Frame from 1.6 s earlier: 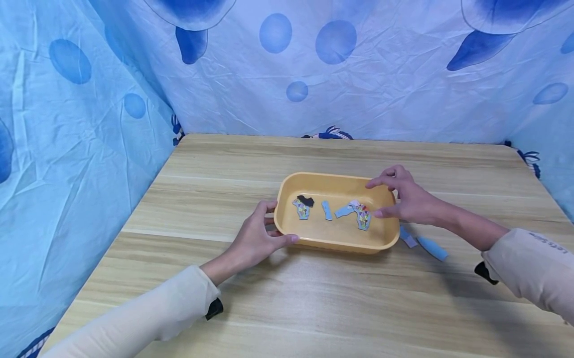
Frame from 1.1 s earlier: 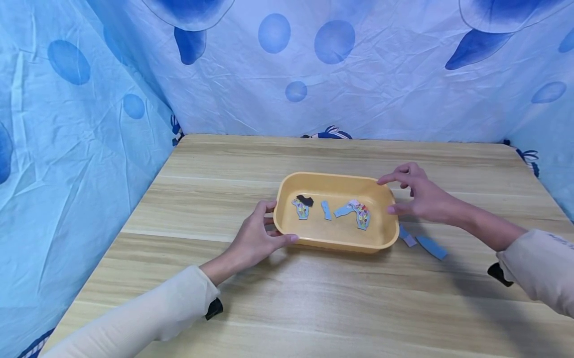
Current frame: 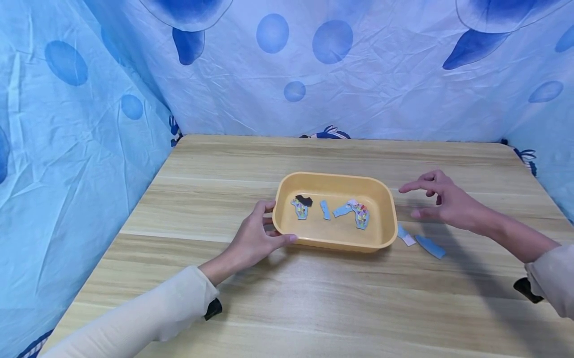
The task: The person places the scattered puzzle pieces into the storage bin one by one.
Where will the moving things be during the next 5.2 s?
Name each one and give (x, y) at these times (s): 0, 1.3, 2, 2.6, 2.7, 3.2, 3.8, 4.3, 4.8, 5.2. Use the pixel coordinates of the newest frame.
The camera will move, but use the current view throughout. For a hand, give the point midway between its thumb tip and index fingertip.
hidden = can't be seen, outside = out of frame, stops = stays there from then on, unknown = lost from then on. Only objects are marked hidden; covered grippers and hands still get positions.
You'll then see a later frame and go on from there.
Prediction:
long tapered light blue puzzle piece: (430, 247) (430, 247) (430, 247) (429, 248) (429, 248) (431, 240) (432, 232) (428, 222) (417, 213) (405, 202)
right hand: (404, 203) (424, 236) (424, 248) (423, 249) (423, 249) (424, 242) (427, 231) (423, 219) (411, 210) (399, 201)

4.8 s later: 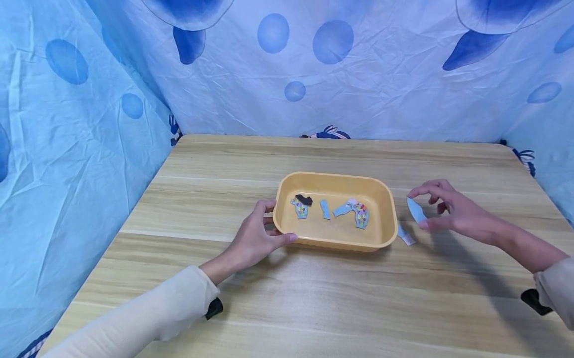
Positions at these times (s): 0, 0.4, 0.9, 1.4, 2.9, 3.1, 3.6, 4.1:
long tapered light blue puzzle piece: (417, 212) (405, 201) (381, 200) (360, 201) (314, 224) (314, 230) stops
right hand: (411, 209) (399, 200) (375, 199) (354, 202) (306, 222) (310, 220) (324, 214) (339, 209)

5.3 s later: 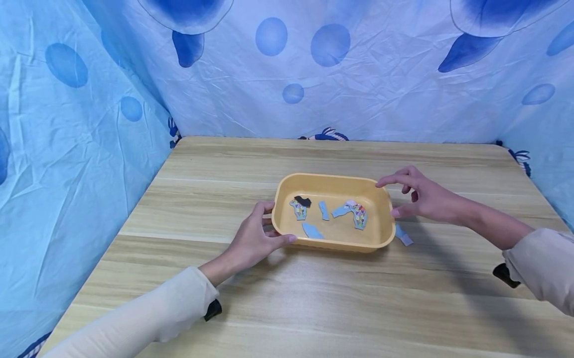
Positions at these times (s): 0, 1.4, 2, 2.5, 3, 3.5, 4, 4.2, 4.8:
short blue and pink puzzle piece: (404, 236) (404, 236) (404, 236) (403, 236) (403, 234) (406, 225) (409, 206) (408, 201) (384, 201)
right hand: (381, 200) (397, 229) (397, 237) (397, 237) (397, 236) (403, 226) (408, 207) (407, 201) (380, 202)

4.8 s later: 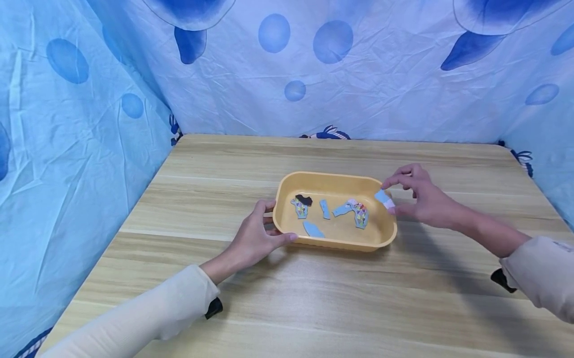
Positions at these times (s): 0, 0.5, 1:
short blue and pink puzzle piece: (386, 200) (360, 210) (353, 218)
right hand: (382, 201) (358, 213) (349, 221)

